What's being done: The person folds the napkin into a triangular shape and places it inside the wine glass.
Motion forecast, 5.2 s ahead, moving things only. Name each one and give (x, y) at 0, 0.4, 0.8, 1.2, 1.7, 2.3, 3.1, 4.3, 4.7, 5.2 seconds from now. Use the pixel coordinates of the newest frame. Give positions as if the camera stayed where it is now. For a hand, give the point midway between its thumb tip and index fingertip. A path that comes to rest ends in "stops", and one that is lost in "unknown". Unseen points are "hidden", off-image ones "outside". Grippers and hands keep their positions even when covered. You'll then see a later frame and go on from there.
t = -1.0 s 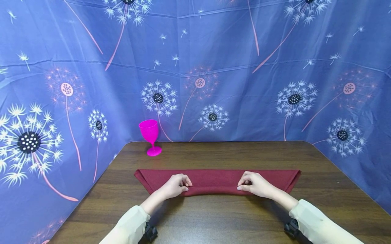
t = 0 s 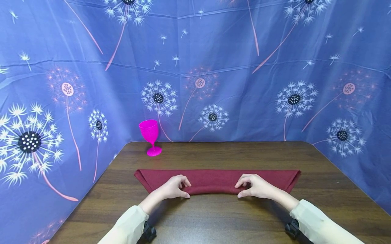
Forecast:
left hand: (192, 194) (192, 192) (193, 191) (192, 191) (192, 189) (192, 190) (192, 189) (190, 188) stops

